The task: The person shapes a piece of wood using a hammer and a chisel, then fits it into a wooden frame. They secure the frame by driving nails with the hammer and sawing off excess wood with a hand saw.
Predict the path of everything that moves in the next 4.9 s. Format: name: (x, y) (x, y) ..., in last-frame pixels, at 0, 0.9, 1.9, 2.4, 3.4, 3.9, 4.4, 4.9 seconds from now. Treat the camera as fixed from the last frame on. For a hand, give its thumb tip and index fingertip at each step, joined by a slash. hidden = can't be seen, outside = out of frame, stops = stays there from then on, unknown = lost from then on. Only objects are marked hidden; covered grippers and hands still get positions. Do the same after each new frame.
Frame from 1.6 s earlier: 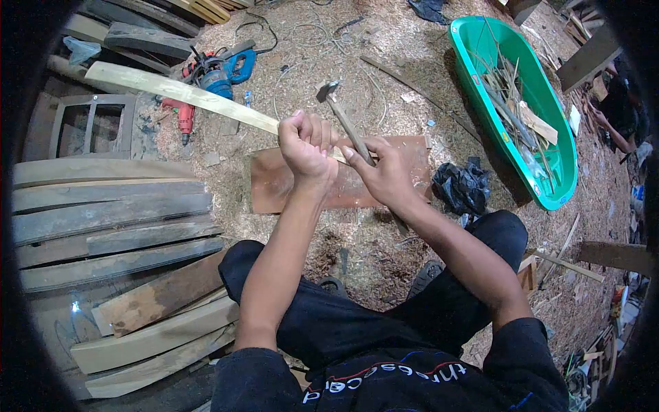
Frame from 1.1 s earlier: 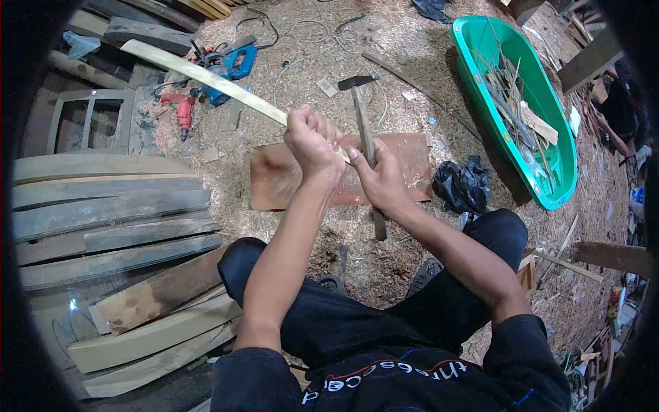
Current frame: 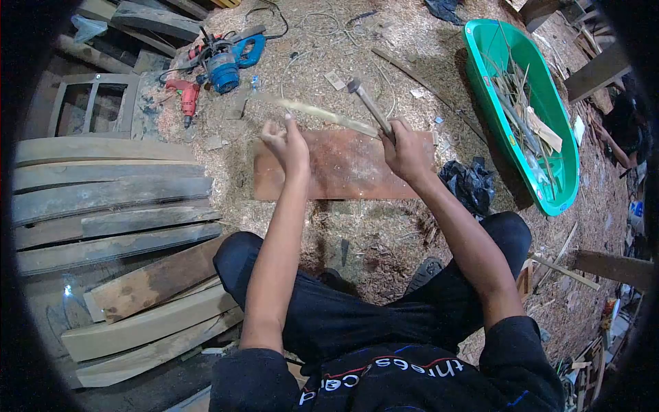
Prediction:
long pale wooden strip: (327, 116) (338, 128) (327, 172) (325, 172) stops
hammer with wooden handle: (383, 124) (402, 133) (407, 147) (397, 145) (391, 153) (406, 139) (406, 147) (419, 149)
left hand: (287, 115)/(275, 119) (342, 128)/(338, 125) (351, 143)/(340, 125) (351, 144)/(339, 126) (348, 150)/(341, 140) (348, 149)/(341, 138) stops
right hand: (381, 131)/(386, 129) (400, 126)/(396, 128) (400, 141)/(396, 137) (390, 142)/(387, 134) (388, 157)/(383, 143) (403, 141)/(395, 126) (410, 156)/(410, 139) (362, 124)/(364, 120)

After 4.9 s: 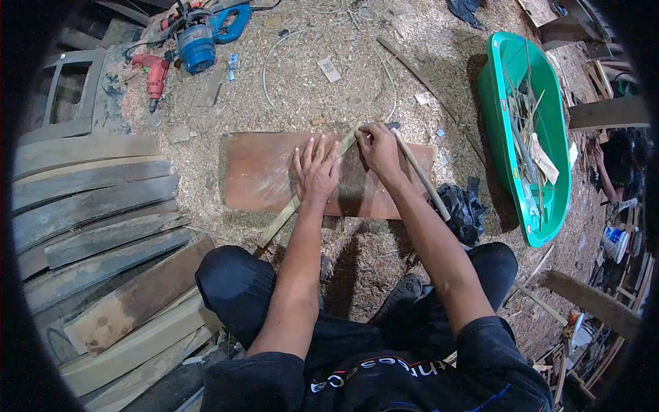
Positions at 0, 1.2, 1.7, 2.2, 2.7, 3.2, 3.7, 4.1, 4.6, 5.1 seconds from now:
long pale wooden strip: (307, 188) (309, 185) (309, 185) (311, 185) (343, 184) (450, 239) (472, 360) (489, 367) outside (332, 295)
hammer with wooden handle: (418, 170) (418, 170) (418, 170) (418, 162) (416, 179) (417, 200) stops
wooden frame with panel and two legs: (504, 309) (504, 309) (504, 309) (504, 309) (504, 309) (504, 309) (510, 326) (514, 337) (551, 397) (294, 309)
left hand: (338, 160)/(336, 142) (337, 159)/(335, 142) (336, 160)/(335, 143) (339, 161)/(333, 143) (372, 161)/(368, 151) (467, 235)/(457, 224) (495, 354)/(489, 344) (500, 365)/(506, 347) outside/(506, 408) (449, 289)/(386, 282)
right hand: (359, 134)/(362, 128) (360, 130)/(366, 131) (353, 137)/(355, 134) (398, 145)/(407, 139) (414, 186)/(428, 178) (491, 246)/(501, 242) (506, 360)/(504, 358) (524, 369)/(520, 372) unknown

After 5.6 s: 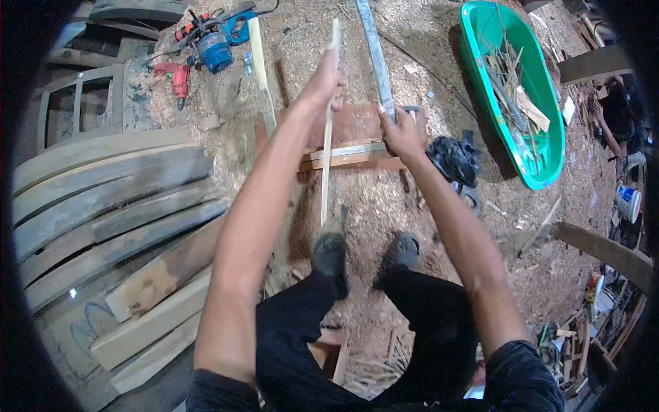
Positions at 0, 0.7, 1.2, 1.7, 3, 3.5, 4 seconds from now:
long pale wooden strip: (329, 122) (330, 138) (415, 96) (407, 133) (437, 146) (433, 136) (434, 107)
wooden frame with panel and two legs: (335, 157) (324, 160) (334, 153) (320, 92) (340, 176) stops
left hand: (339, 51)/(345, 73) (300, 82)/(315, 84) (360, 152)/(338, 132) (252, 104)/(268, 77) (363, 195)/(359, 178) (359, 209)/(361, 192) (351, 191)/(362, 171)
right hand: (379, 108)/(382, 114) (345, 144)/(338, 121) (404, 83)/(402, 76) (409, 113)/(396, 125) (437, 133)/(429, 134) (445, 118)/(439, 108) (420, 132)/(418, 129)

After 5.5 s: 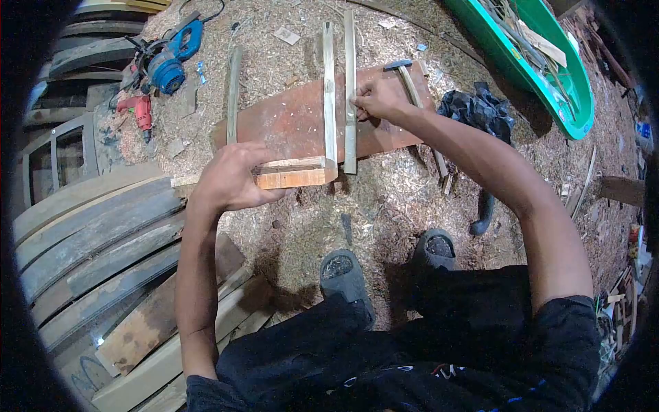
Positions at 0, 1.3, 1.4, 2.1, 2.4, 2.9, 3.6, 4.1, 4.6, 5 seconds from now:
left hand: (277, 192)/(276, 162) (280, 187)/(283, 154) stops
right hand: (349, 99)/(356, 106) (340, 98)/(346, 103) (338, 98)/(347, 97) (340, 98)/(346, 97) (339, 98)/(346, 100) (339, 98)/(345, 99) (340, 97)/(345, 98) (342, 98)/(346, 99) (339, 96)/(350, 96) (339, 105)/(341, 96)

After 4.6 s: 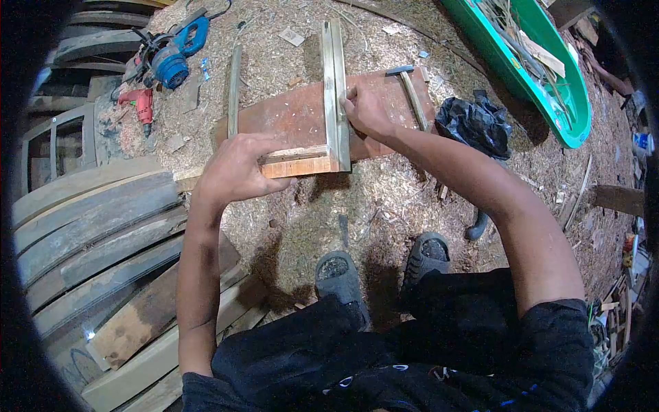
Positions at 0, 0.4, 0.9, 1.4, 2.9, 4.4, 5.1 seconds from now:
long pale wooden strip: (342, 97) (342, 95) (341, 96) (342, 95) (338, 88) (342, 81) (345, 71)
wooden frame with panel and two legs: (263, 164) (260, 165) (260, 168) (260, 167) (262, 166) (261, 189) (260, 190)
left hand: (284, 182)/(287, 148) (291, 188)/(286, 149) (291, 192)/(287, 153) (293, 192)/(287, 151) (334, 103)/(319, 96) (329, 49)/(328, 58) (329, 48)/(329, 56)
right hand: (341, 98)/(352, 99) (341, 107)/(343, 99) (340, 115)/(345, 101) (340, 114)/(346, 100) (339, 115)/(339, 96) (332, 21)/(331, 21) (337, 12)/(338, 12)

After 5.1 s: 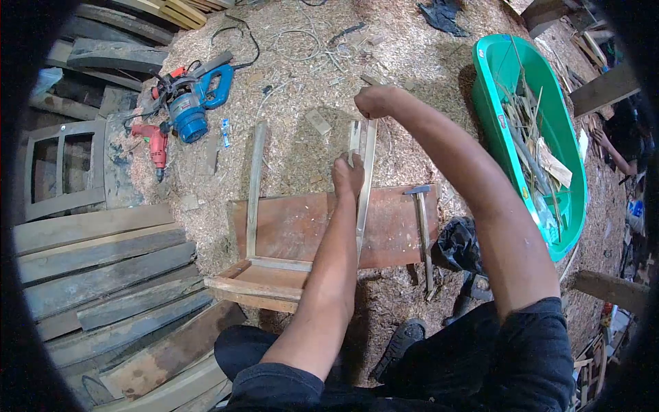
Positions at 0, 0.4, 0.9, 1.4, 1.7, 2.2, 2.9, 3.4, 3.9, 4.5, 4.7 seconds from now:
long pale wooden strip: (367, 183) (396, 204) (444, 230) (341, 134) (337, 110) (333, 124) (292, 230) (290, 264) (287, 272) (287, 281) (290, 280)
wooden frame with panel and two legs: (276, 283) (281, 278) (285, 289) (274, 270) (268, 174) (276, 178) (285, 200) stops
left hand: (356, 152)/(353, 157) (355, 151)/(353, 154) (300, 216)/(294, 194) (284, 291)/(281, 274) (275, 186)/(277, 169) (289, 186)/(277, 155) (354, 277)/(357, 268) (363, 282)/(363, 269) (362, 281)/(355, 269) (358, 274)/(350, 263) (358, 268)/(350, 260)
right hand: (370, 114)/(372, 112) (430, 135)/(425, 134) (525, 194)/(531, 182) (419, 230)/(415, 219) (398, 192)/(396, 186) (381, 204)/(380, 199) (375, 254)/(374, 248) (368, 268)/(367, 258) (365, 270)/(363, 261) (370, 273)/(369, 259) (401, 270)/(405, 259)

